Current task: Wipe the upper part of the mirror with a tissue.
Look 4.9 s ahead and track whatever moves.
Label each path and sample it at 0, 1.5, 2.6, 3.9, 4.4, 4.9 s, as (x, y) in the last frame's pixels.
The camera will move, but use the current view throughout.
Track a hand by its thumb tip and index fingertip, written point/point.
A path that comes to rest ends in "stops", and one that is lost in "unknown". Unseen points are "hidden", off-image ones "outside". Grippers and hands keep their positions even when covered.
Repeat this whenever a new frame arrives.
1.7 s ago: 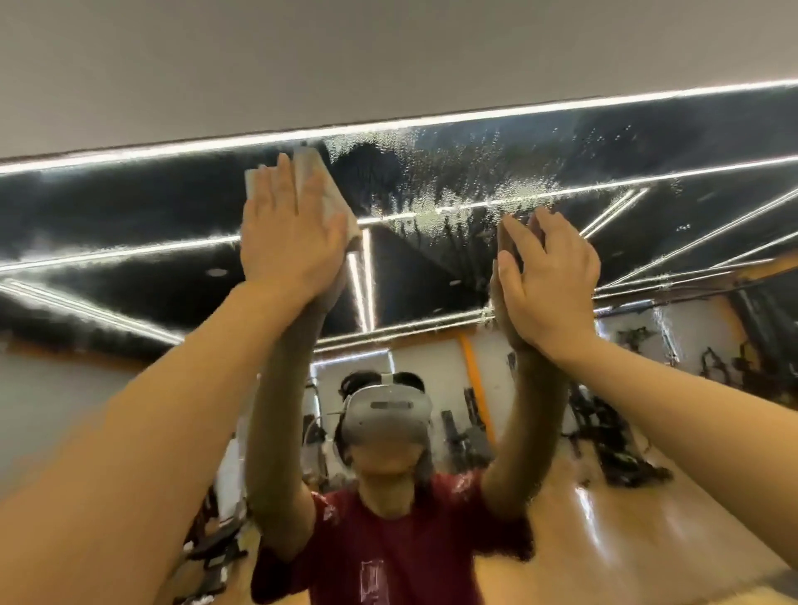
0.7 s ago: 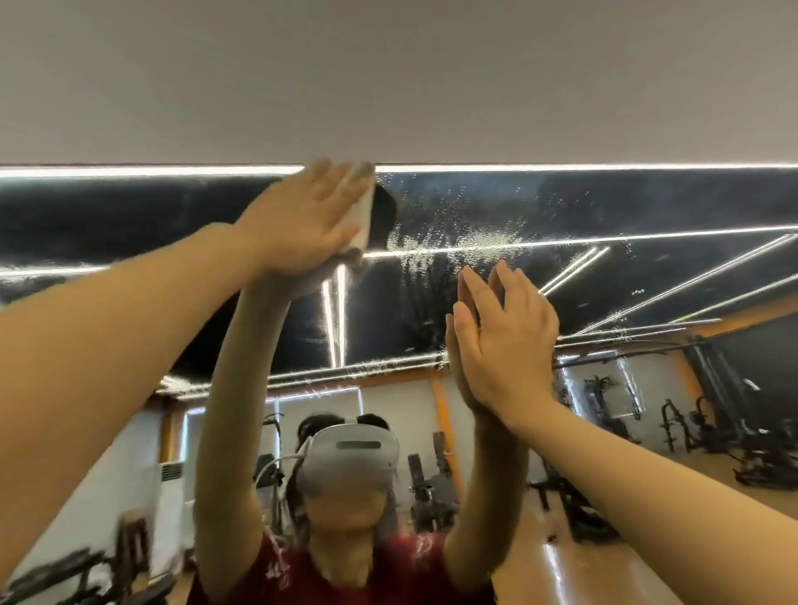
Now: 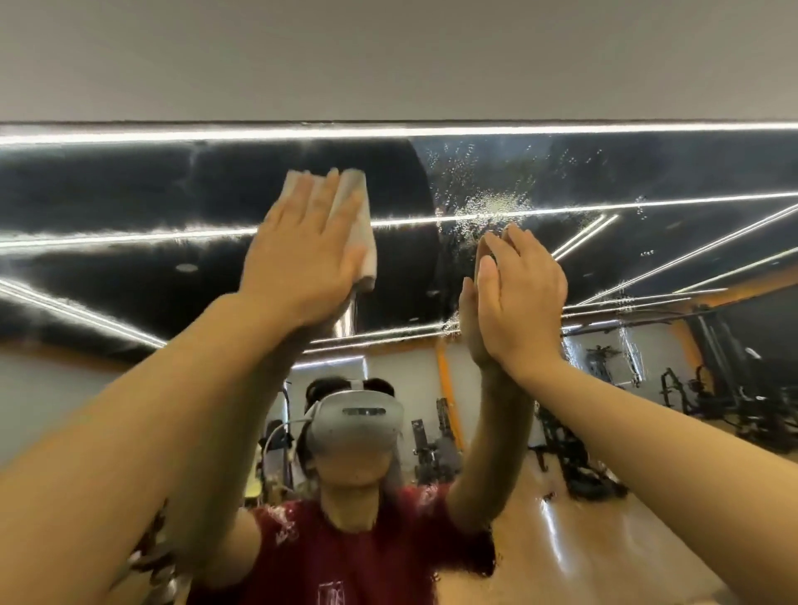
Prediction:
white folded tissue: (329, 228) (558, 300) (507, 176) (595, 224) (648, 226) (619, 276)
left hand: (357, 238)/(348, 179) (595, 316)/(572, 258) (534, 174)/(516, 120) (620, 240)/(626, 189) (681, 245)/(679, 189) (641, 283)/(622, 223)
right hand: (491, 259)/(486, 238) (639, 248)/(626, 219) (636, 254)/(626, 219) (670, 242)/(664, 211) (738, 267)/(717, 249) (729, 267)/(717, 245)

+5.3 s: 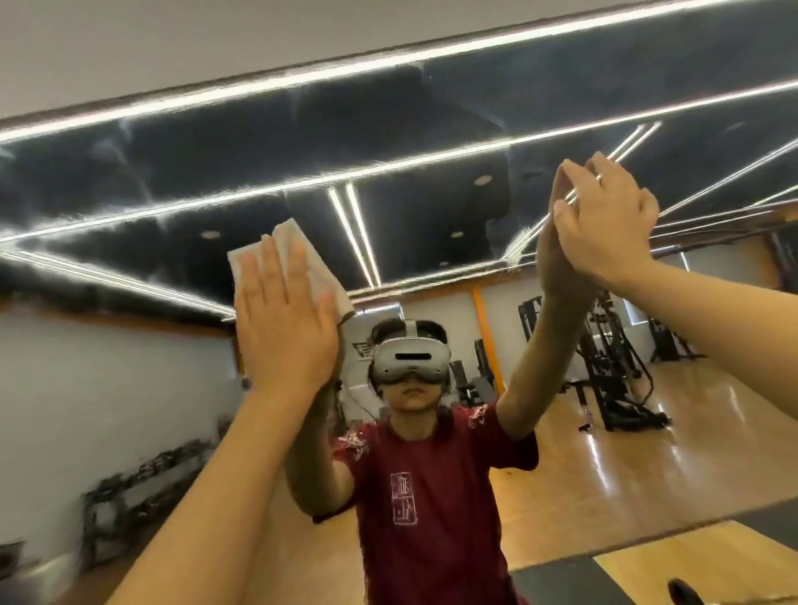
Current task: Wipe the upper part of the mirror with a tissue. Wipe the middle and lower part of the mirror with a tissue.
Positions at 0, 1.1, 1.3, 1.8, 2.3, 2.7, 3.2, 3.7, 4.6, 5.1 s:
white folded tissue: (289, 281) (246, 386) (163, 399) (156, 406) (164, 519) (215, 413) (280, 442) (347, 416) (371, 375) (388, 400)
left hand: (318, 287)/(285, 239) (263, 408)/(240, 342) (193, 413)/(157, 357) (53, 487)/(41, 412) (13, 561)/(29, 493) (1, 561)/(15, 490) (3, 560)/(16, 490) (7, 556)/(16, 490) (2, 558)/(17, 492) (101, 496)/(127, 432)
right hand: (560, 197)/(568, 165) (372, 417)/(384, 344) (343, 429)/(339, 366) (138, 437)/(165, 390) (138, 549)/(140, 483) (178, 430)/(217, 367) (249, 454)/(293, 395) (320, 421)/(363, 372) (344, 373)/(374, 322) (359, 406)/(399, 352)

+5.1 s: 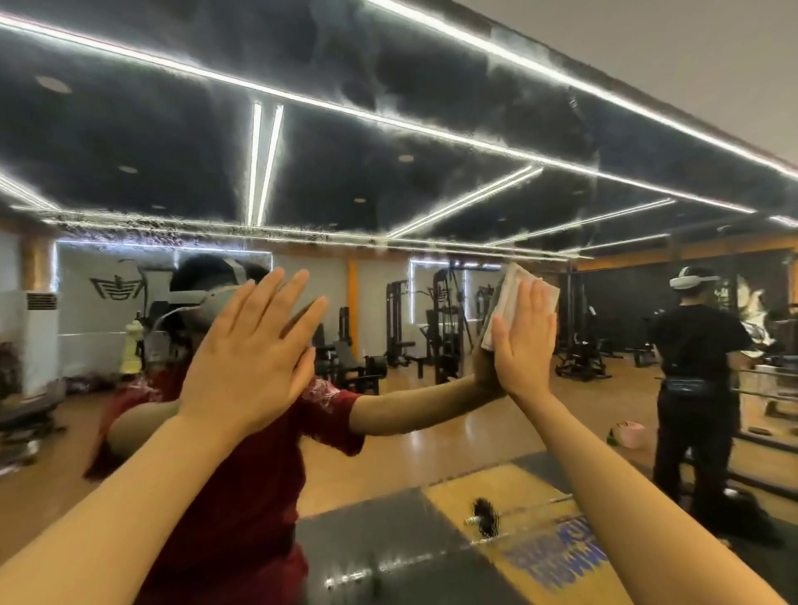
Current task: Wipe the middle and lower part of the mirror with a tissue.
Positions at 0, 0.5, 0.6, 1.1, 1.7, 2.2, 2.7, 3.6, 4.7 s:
white folded tissue: (519, 312) (481, 285) (486, 289) (448, 392) (470, 284) (436, 309) (393, 349) (330, 256) (382, 248)
left hand: (309, 345)/(310, 295) (308, 344)/(309, 292) (308, 345)/(309, 293) (308, 343)/(309, 293) (310, 343)/(311, 293) (309, 345)/(312, 295) (277, 342)/(276, 301) (173, 351)/(169, 295) (175, 350)/(172, 294)
right hand: (500, 313)/(527, 281) (455, 287)/(470, 242) (463, 294)/(482, 248) (419, 407)/(440, 353) (445, 286)/(472, 245) (405, 310)/(429, 263) (365, 370)/(379, 311) (296, 279)/(312, 215) (345, 244)/(382, 205)

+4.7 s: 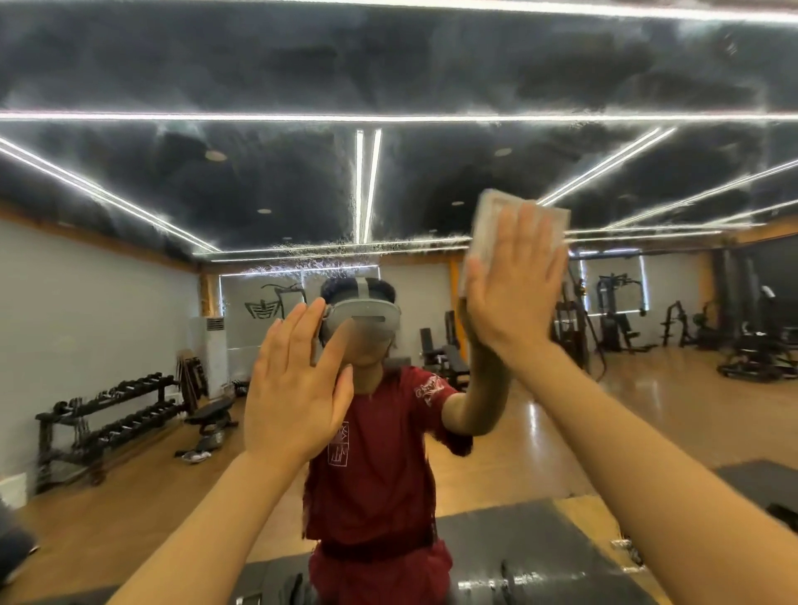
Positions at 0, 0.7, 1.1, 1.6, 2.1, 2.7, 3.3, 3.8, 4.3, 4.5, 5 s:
white folded tissue: (514, 253) (443, 403) (509, 366) (436, 272) (390, 286) (384, 286) (397, 312) (280, 312) (249, 288) (361, 281) (307, 388)
left hand: (346, 361)/(340, 315) (343, 363)/(336, 317) (342, 363)/(338, 316) (272, 366)/(261, 319) (257, 363)/(248, 316) (257, 360)/(250, 313) (257, 362)/(248, 315) (119, 340)/(99, 287) (116, 339)/(93, 281) stops
right hand: (477, 255)/(510, 211) (406, 427)/(421, 364) (472, 375)/(507, 326) (398, 279)/(420, 225) (353, 301)/(375, 242) (344, 302)/(369, 244) (355, 326)/(392, 270) (246, 333)/(268, 268) (198, 291)/(234, 232) (327, 288)/(365, 242) (270, 397)/(306, 343)

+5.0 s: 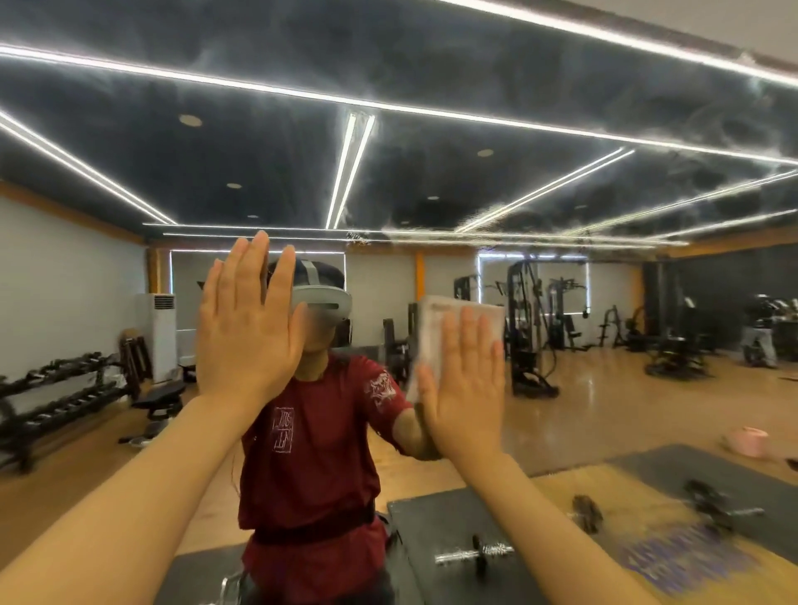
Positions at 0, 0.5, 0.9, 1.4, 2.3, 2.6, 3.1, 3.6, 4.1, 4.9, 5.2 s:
white folded tissue: (458, 353) (456, 338) (448, 347) (457, 356) (487, 355) (506, 324) (498, 247) (518, 262) (543, 366) (467, 324) (449, 313)
right hand: (424, 360)/(452, 314) (451, 331)/(448, 321) (472, 332)/(472, 313) (422, 348)/(433, 332) (449, 351)/(475, 307) (470, 318)/(492, 272) (461, 249)/(474, 200) (481, 265)/(497, 217) (510, 363)/(534, 320) (429, 324)/(450, 276) (407, 327)/(409, 273)

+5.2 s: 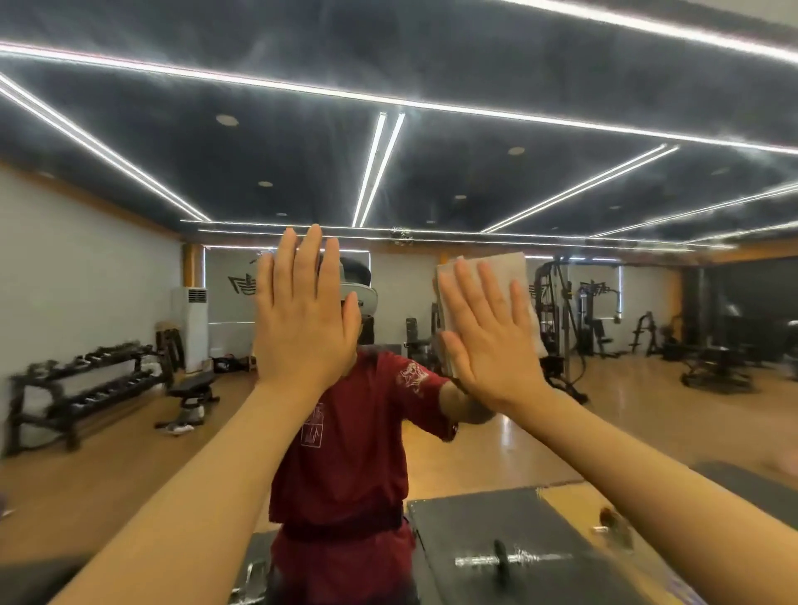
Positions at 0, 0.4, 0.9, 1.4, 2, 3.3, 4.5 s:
white folded tissue: (489, 312) (463, 306) (421, 261) (389, 243) (350, 253) (323, 275) (170, 409)
left hand: (346, 290)/(322, 238) (325, 300)/(305, 242) (247, 345)/(231, 287) (247, 344)/(232, 289) (195, 362)/(172, 304) (195, 364)/(173, 305) outside
right hand: (445, 325)/(448, 270) (419, 313)/(429, 257) (373, 269)/(382, 213) (343, 249)/(353, 193) (301, 268)/(305, 210) (269, 292)/(278, 230) (114, 408)/(141, 343)

